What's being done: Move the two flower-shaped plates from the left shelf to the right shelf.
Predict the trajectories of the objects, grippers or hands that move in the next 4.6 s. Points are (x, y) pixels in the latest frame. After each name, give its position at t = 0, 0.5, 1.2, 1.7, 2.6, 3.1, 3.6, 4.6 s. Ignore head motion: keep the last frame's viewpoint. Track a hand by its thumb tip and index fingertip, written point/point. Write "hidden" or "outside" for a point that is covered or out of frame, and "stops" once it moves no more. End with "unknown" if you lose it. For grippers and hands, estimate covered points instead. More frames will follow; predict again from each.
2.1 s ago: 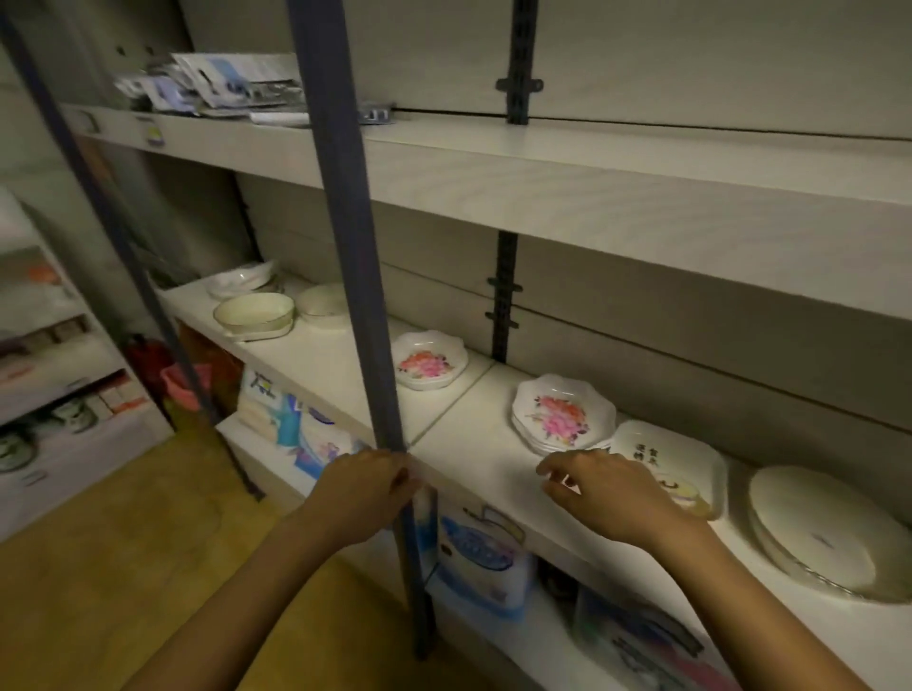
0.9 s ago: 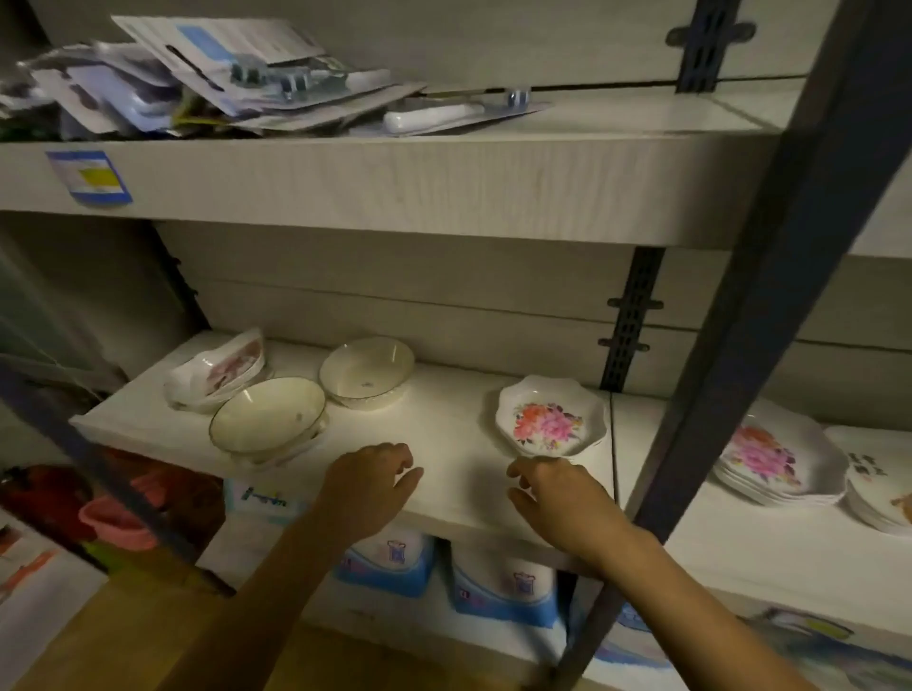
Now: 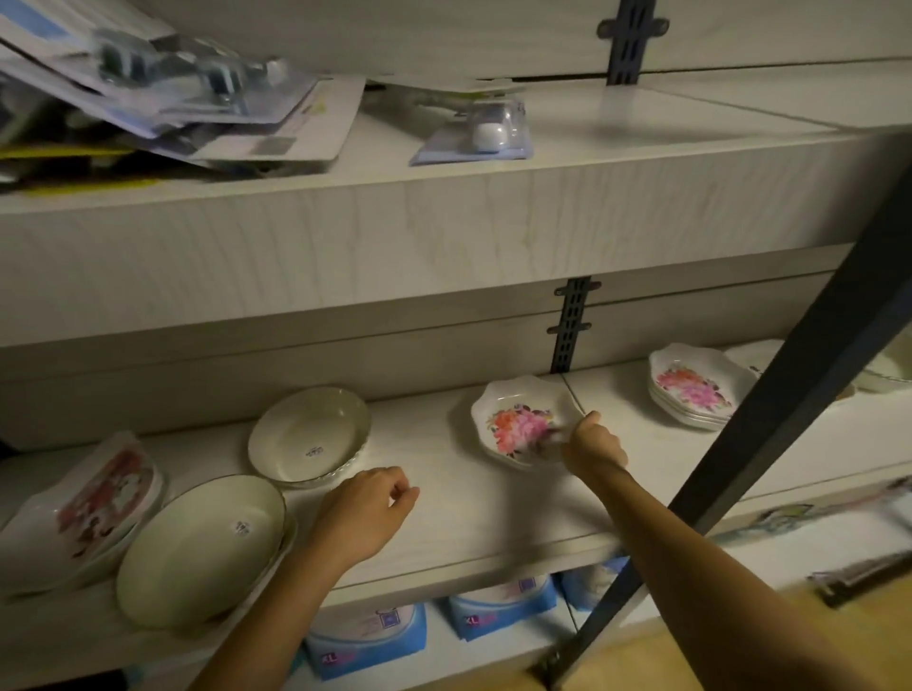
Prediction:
flower-shaped plate with pink peonies: (524, 422) (505, 450) (553, 447) (561, 523) outside outside (868, 397) (682, 382)
flower-shaped plate with pink peonies: hidden hidden (450, 458) (405, 484) (705, 633) (759, 518) (704, 460) (687, 442)
left hand: (417, 478)/(411, 486) (404, 489)/(391, 512) (410, 477)/(414, 468) (346, 516)/(357, 497) outside (792, 554)/(786, 541) (746, 480)/(740, 472) (742, 474)/(760, 470)
right hand: (573, 441)/(590, 427) (560, 454)/(568, 450) (605, 470)/(611, 463) (633, 566)/(632, 562) outside outside outside (753, 343)/(735, 344)

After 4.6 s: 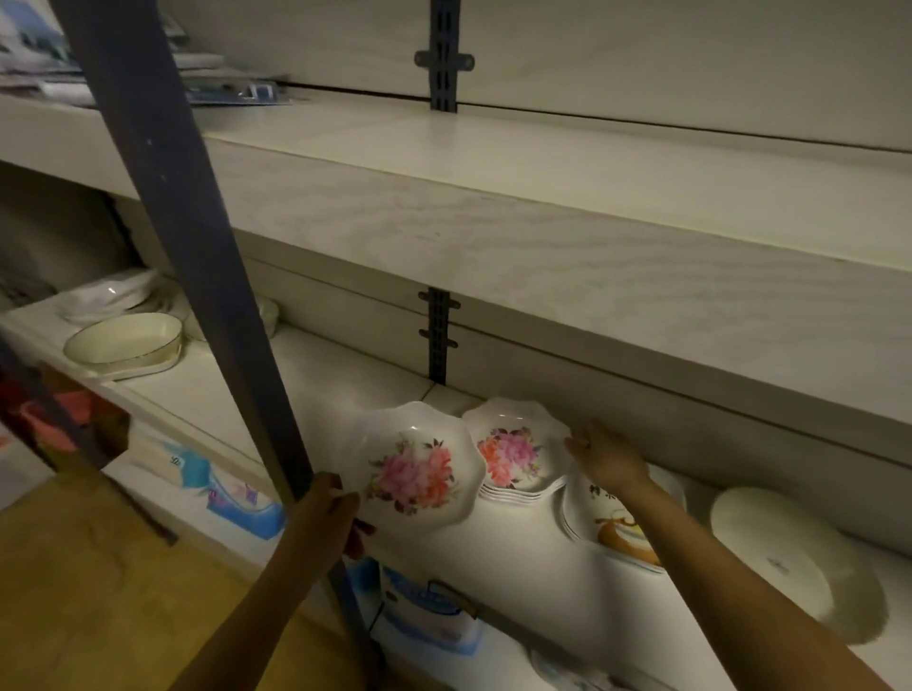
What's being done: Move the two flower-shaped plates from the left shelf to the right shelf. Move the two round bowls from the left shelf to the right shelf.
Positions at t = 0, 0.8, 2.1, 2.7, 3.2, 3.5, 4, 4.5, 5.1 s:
flower-shaped plate with pink peonies: (409, 469) (512, 440) (502, 438) stops
cream round bowl with metallic rim: (124, 342) (124, 342) (124, 342) (124, 342) (124, 342) (128, 344) (124, 341) (142, 357) (140, 373)
cream round bowl with metallic rim: (265, 316) (265, 316) (265, 316) (265, 316) (265, 316) (265, 316) (265, 316) (265, 316) (247, 333)
left hand: (353, 489)/(355, 489) (469, 432)/(455, 440) (123, 509)/(118, 514) (4, 412)/outside (19, 319)/(16, 326) (38, 300)/(39, 306) (65, 280)/(55, 288) (179, 302)/(187, 308) (178, 303)/(191, 310)
right hand: (568, 435)/(574, 435) (661, 512)/(649, 522) (217, 523)/(228, 526) (98, 417)/(116, 421) (118, 347)/(143, 350) (139, 340)/(168, 350) (146, 342)/(165, 342) (154, 376)/(175, 376) (154, 395)/(169, 396)

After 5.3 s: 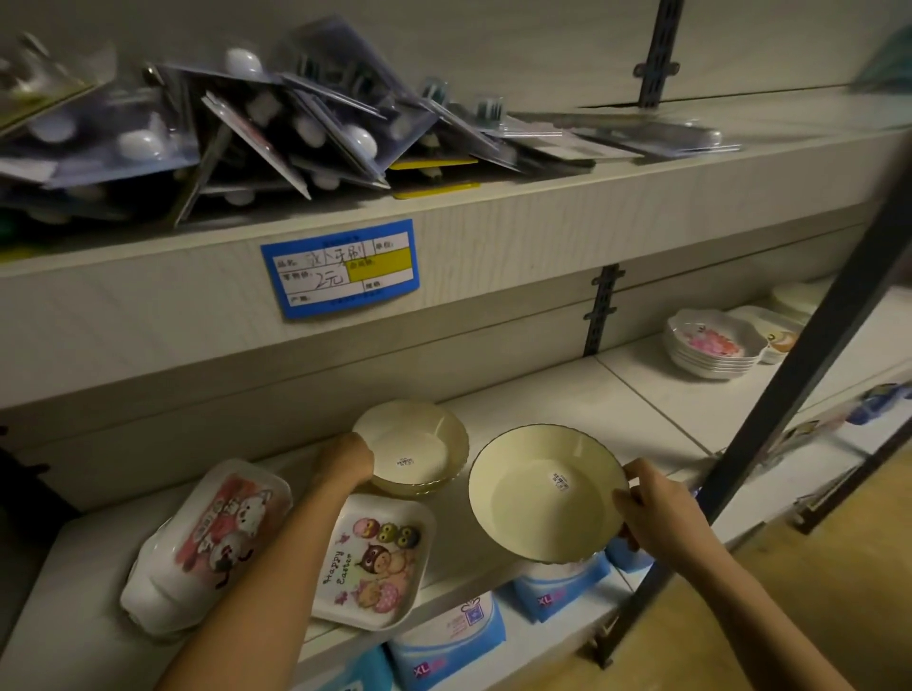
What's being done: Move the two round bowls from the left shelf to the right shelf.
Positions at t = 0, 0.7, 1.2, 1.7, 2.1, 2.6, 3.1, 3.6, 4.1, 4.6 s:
cream round bowl with metallic rim: (549, 493) (627, 505) outside outside outside outside (868, 278) (834, 293) hidden hidden
cream round bowl with metallic rim: (410, 443) (448, 424) (666, 466) (869, 473) (903, 414) (848, 332) (829, 307) (837, 294) (829, 288) (829, 296)
left hand: (357, 450)/(356, 459) (390, 417)/(391, 414) (611, 446)/(613, 457) (836, 465)/(837, 471) (871, 399)/(874, 404) (828, 330)/(822, 328) (816, 314)/(812, 318) (827, 303)/(819, 303) (818, 291)/(803, 296) (833, 293)/(814, 297)
right hand: (615, 483)/(611, 477) (702, 516)/(701, 510) outside outside outside outside (898, 277)/(890, 288) (858, 289)/(850, 298) outside/(901, 288) outside/(910, 285)

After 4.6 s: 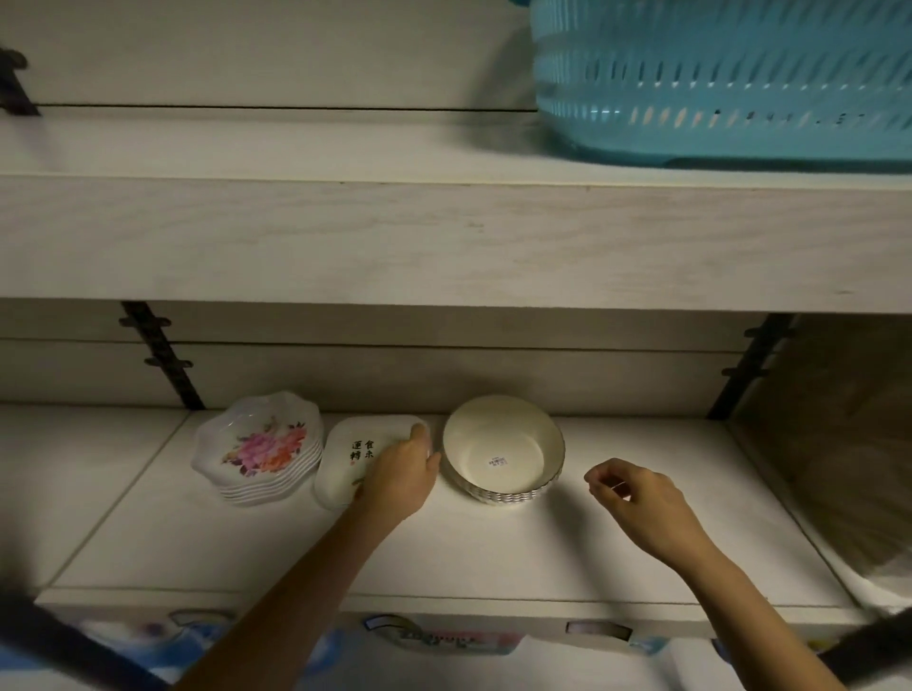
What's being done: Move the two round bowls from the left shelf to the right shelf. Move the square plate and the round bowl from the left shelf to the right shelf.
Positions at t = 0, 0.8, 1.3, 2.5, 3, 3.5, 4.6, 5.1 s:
left hand: (435, 444)/(422, 439) outside outside outside outside outside outside outside
right hand: (589, 480)/(580, 480) (155, 565)/(152, 555) outside outside outside outside outside outside

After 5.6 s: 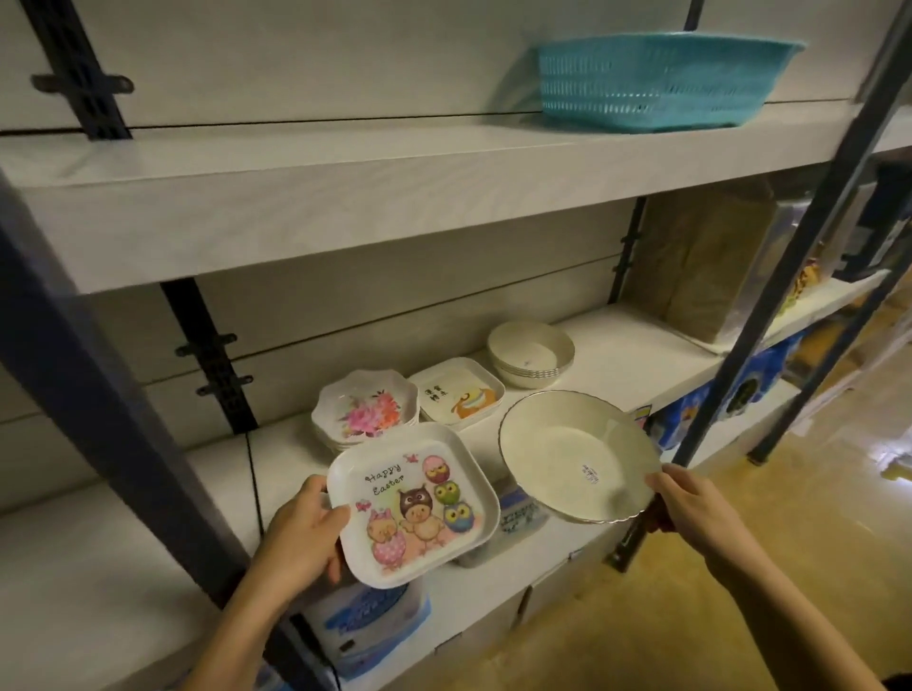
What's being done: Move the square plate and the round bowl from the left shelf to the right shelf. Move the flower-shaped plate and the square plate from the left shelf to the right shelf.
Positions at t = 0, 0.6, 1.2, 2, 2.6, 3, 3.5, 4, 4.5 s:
cream round bowl with metallic rim: (580, 456) (564, 330) (537, 341) stops
square Happy Easter plate: (413, 503) (447, 425) (463, 401) (461, 381) stops
left hand: (348, 500)/(352, 485) (402, 423)/(394, 408) (430, 405)/(421, 408) (432, 373)/(415, 383) (439, 405)/(426, 418) (371, 519)/(354, 532) outside outside outside
right hand: (645, 470)/(631, 484) (609, 341)/(597, 352) (564, 338)/(571, 353) (593, 330)/(593, 346) (529, 361)/(530, 373) (451, 438)/(456, 447) (261, 641)/(242, 646) outside outside

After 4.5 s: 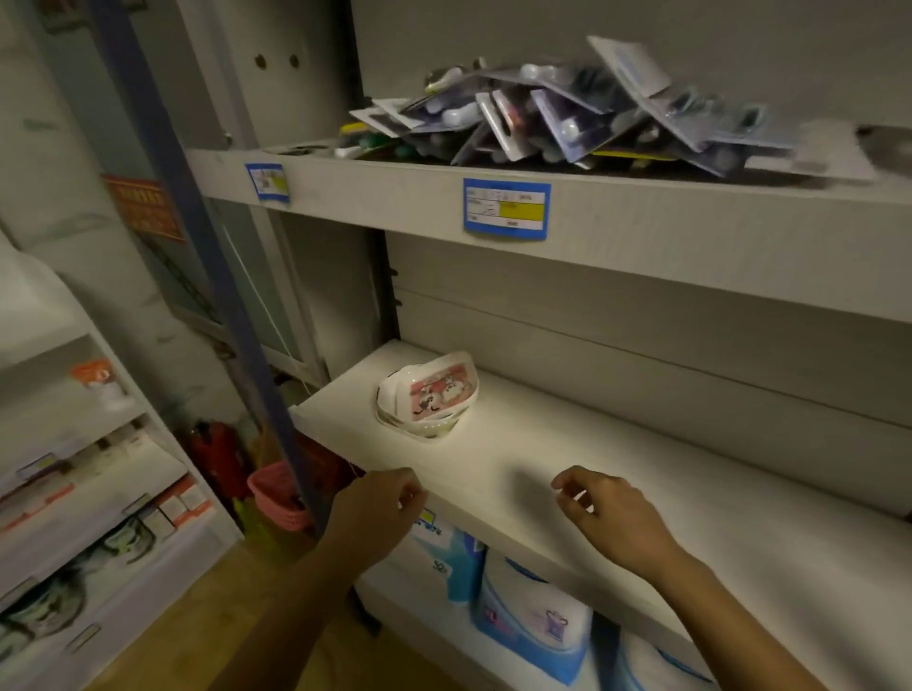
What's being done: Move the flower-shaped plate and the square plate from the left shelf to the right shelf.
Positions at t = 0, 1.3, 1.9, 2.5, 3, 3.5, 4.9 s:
square plate with pink cartoon print: (437, 389) (471, 397) (499, 430) (559, 474) outside hidden outside
flower-shaped plate with multicolored bouquet: (398, 398) (398, 398) (411, 392) (451, 382) (581, 511) outside outside
left hand: (428, 483)/(419, 495) (387, 378)/(364, 397) (383, 376)/(368, 385) (415, 363)/(401, 374) (532, 453)/(504, 460) outside outside
right hand: (556, 489)/(546, 478) (508, 414)/(514, 419) (537, 457)/(545, 464) (597, 530)/(603, 536) outside unknown

